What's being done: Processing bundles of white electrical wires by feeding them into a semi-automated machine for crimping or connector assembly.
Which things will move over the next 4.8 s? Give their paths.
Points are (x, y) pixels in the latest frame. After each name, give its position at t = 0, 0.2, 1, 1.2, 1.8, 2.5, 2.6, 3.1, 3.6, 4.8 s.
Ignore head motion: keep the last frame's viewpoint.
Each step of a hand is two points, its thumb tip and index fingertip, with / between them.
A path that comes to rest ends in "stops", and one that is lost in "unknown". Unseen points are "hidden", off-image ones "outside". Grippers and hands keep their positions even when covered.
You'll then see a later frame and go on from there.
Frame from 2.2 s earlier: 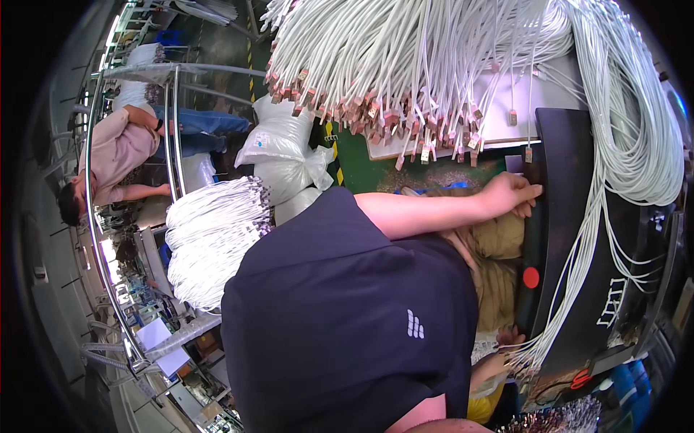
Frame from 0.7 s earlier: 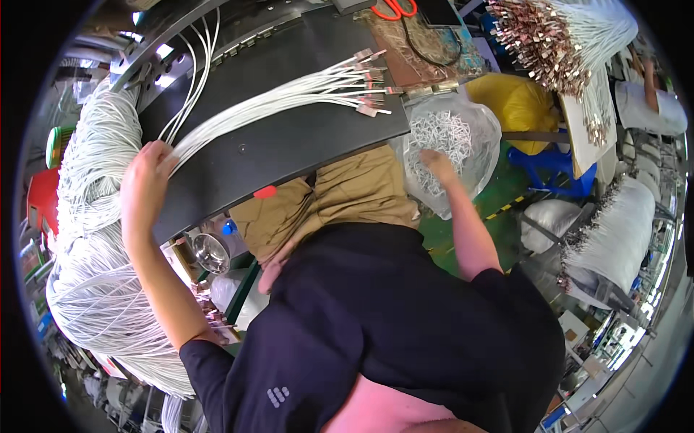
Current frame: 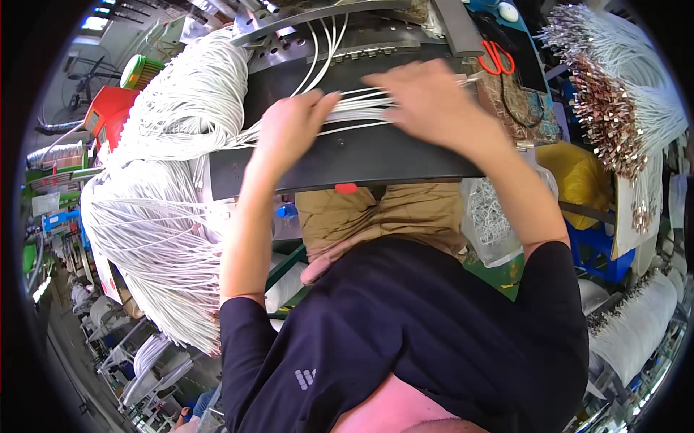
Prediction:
slotted metal jig bar: (371, 52) (371, 52) (371, 52) (372, 49) (376, 57) (376, 58) (377, 58) (383, 58) (380, 68) (376, 78)
bunch of four white cables: (320, 67) (320, 67) (320, 67) (320, 67) (320, 67) (320, 67) (320, 67) (320, 67) (320, 67) (310, 56)
bunch of four white cables: (356, 102) (347, 81) (351, 128) (352, 128) (364, 140) (364, 141) (363, 139) (364, 144) (366, 149) (368, 165)
left hand: (327, 93)/(312, 106) (295, 73)/(291, 118) (352, 65)/(367, 65) (359, 66)/(368, 70) (397, 84)/(398, 92) (389, 93)/(387, 100) (390, 92)/(390, 99) (378, 88)/(377, 98) (386, 92)/(381, 102) (331, 53)/(323, 61)
right hand: (393, 102)/(375, 77) (418, 67)/(418, 58) (403, 80)/(401, 68) (398, 66)/(383, 44) (404, 67)/(395, 59) (406, 70)/(395, 62) (407, 73)/(396, 66) (398, 76)/(401, 65) (397, 91)/(399, 73) outside

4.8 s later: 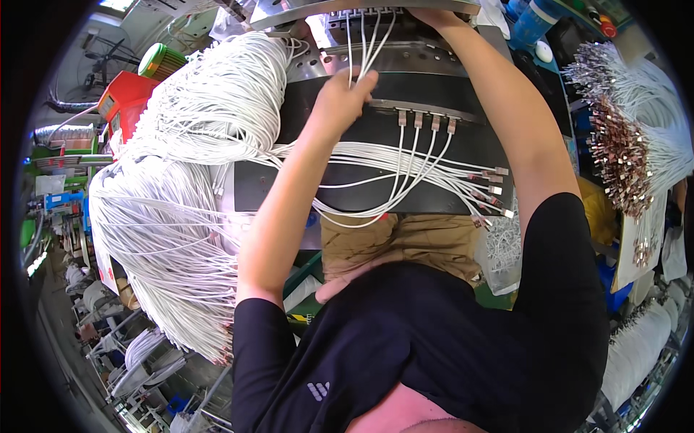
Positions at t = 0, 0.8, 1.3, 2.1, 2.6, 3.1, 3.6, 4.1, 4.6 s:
slotted metal jig bar: (423, 109) (423, 109) (379, 21) hidden hidden hidden hidden hidden hidden
bunch of four white cables: (399, 193) (408, 171) (374, 98) (366, 94) (369, 92) (374, 90) (348, 98) stops
left hand: (375, 75)/(363, 81) (403, 176)/(402, 167) (402, 106)/(387, 112) (360, 31)/(351, 6) (361, 35)/(356, 11) (364, 37)/(360, 15) (303, 216)/(316, 213) (322, 217)/(326, 220) (314, 199)/(335, 202)
right hand: outside (454, 87)/(450, 65) (417, 18)/(417, 13) (377, 36)/(384, 10) (375, 32)/(379, 8) (412, 40)/(415, 27) (459, 232)/(457, 227) (478, 223)/(468, 230) (471, 206)/(470, 203)

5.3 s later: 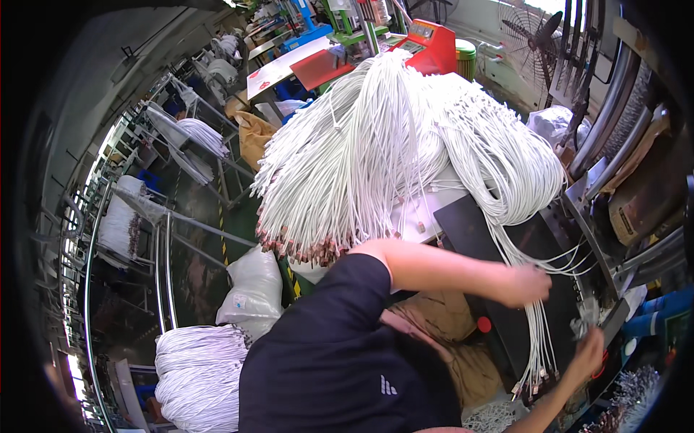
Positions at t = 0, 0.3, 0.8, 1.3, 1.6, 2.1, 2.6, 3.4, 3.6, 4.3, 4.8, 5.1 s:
slotted metal jig bar: (583, 289) (583, 289) (583, 289) (583, 289) (583, 289) (583, 289) (580, 292) (575, 284) (574, 285) (571, 289) (568, 296) (569, 296)
bunch of four white cables: hidden hidden (564, 308) (548, 300) (563, 281) (505, 330) (528, 304) (521, 310) stops
left hand: (519, 303)/(532, 294) (516, 258)/(519, 254) (555, 312)/(560, 304) (522, 281)/(524, 276) (540, 254)/(536, 250) (540, 338)/(519, 351) (567, 294)/(561, 301) (563, 310)/(556, 314) (563, 309)/(556, 314) (565, 302)/(557, 308) (559, 306)/(552, 307) (558, 304)/(553, 307)
right hand: (595, 334)/(590, 328) (552, 423)/(558, 418) (580, 349)/(590, 328) (570, 334)/(581, 313) (585, 323)/(597, 304) (555, 344)/(558, 338) (579, 308)/(590, 296) (578, 307)/(573, 295) (578, 306)/(573, 294) (567, 308)/(571, 302) (560, 315)/(566, 308) (562, 313)/(566, 307)

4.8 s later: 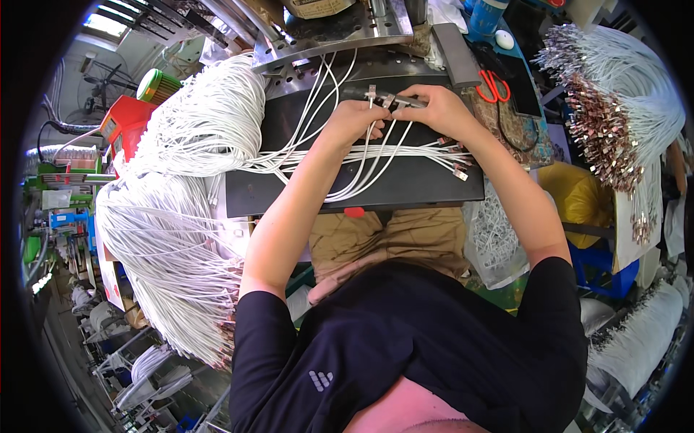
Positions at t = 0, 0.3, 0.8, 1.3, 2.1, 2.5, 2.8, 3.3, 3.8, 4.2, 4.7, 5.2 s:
slotted metal jig bar: hidden hidden hidden hidden (337, 65) (380, 80) stops
slotted metal jig bar: (385, 96) (386, 93) (391, 96) (392, 106) (392, 106) (381, 99) (343, 33) hidden hidden hidden hidden hidden
bunch of four white cables: (311, 114) (311, 114) (311, 114) (328, 96) hidden hidden hidden hidden hidden hidden hidden hidden
bunch of four white cables: (371, 167) (370, 165) (369, 172) (376, 179) (376, 179) (372, 149) (344, 101) (339, 73) (350, 84) (331, 102) stops
white plastic runner: hidden hidden hidden hidden (355, 72) (378, 94) stops
left hand: (387, 112)/(386, 120) (385, 112)/(388, 118) (372, 116)/(375, 125) (324, 53)/(334, 64) (186, 107)/(183, 127) (395, 157)/(391, 144) (365, 104)/(353, 114) (354, 48)/(346, 52) (333, 49)/(325, 28) (315, 178)/(337, 193) (300, 211)/(312, 215) (302, 211)/(315, 213)
right hand: (398, 116)/(401, 101) (398, 112)/(401, 101) (405, 115)/(408, 100) (378, 39)/(386, 26) (367, 57)/(383, 51) (422, 104)/(416, 92) (372, 26)/(379, 20) (360, 12)/outside (355, 37)/(356, 19) (518, 104)/(508, 103) (460, 199)/(456, 205) (466, 199)/(461, 203)

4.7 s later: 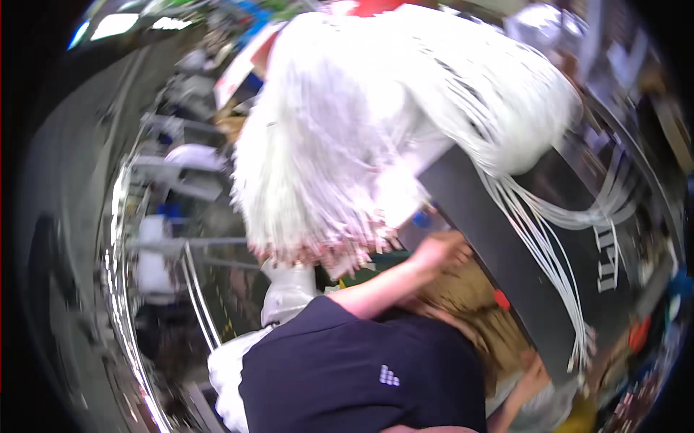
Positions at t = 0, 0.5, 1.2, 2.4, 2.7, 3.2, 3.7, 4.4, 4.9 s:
bunch of four white cables: hidden hidden hidden (591, 250) (592, 256) (526, 314) (550, 274) (543, 280) (543, 281)
left hand: (461, 231)/(464, 243) (461, 230)/(466, 243) (528, 232)/(560, 228) (571, 235)/(559, 228) (585, 246)/(579, 236) (564, 324)/(553, 337) (600, 245)/(601, 251) (594, 283)/(585, 279) (593, 286)/(586, 280)
right hand: (542, 354)/(534, 351) (543, 357)/(537, 352) (614, 262)/(619, 258) (609, 292)/(622, 270) (587, 278)/(595, 266) (583, 307)/(592, 294) (582, 295)/(580, 297) (618, 272)/(609, 258) (614, 271)/(607, 256)

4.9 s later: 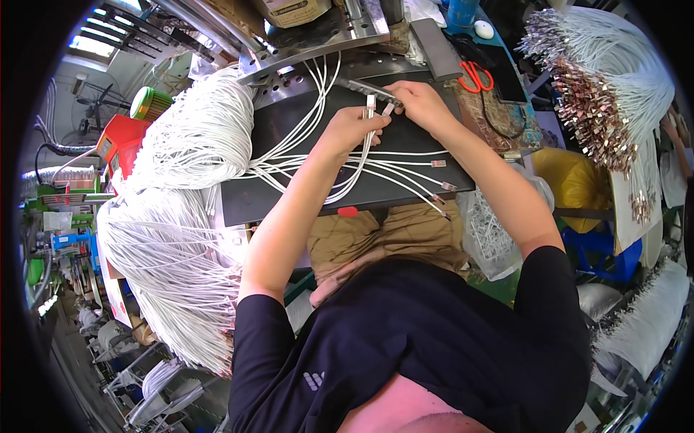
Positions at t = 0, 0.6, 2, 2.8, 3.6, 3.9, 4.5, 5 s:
slotted metal jig bar: (375, 92) (372, 88) (384, 98) (388, 114) stops
slotted metal jig bar: hidden hidden hidden hidden (324, 46) (348, 79) stops
bunch of four white cables: (312, 113) (312, 113) (312, 113) (314, 80) hidden hidden hidden hidden
bunch of four white cables: (359, 168) (357, 169) (361, 169) (367, 181) stops
left hand: (389, 120)/(384, 125) (377, 111)/(383, 123) (364, 118)/(369, 130) (323, 75)/(333, 85) (187, 160)/(185, 166) (245, 118)/(238, 109) (245, 122)/(243, 112) (247, 123)/(243, 112)
right hand: (395, 91)/(384, 93) (398, 100)/(392, 94) (398, 115)/(399, 102) (344, 14)/(346, 4) (353, 45)/(360, 40) (368, 57)/(370, 47) (321, 4)/(320, 2) (316, 28)/(313, 31)

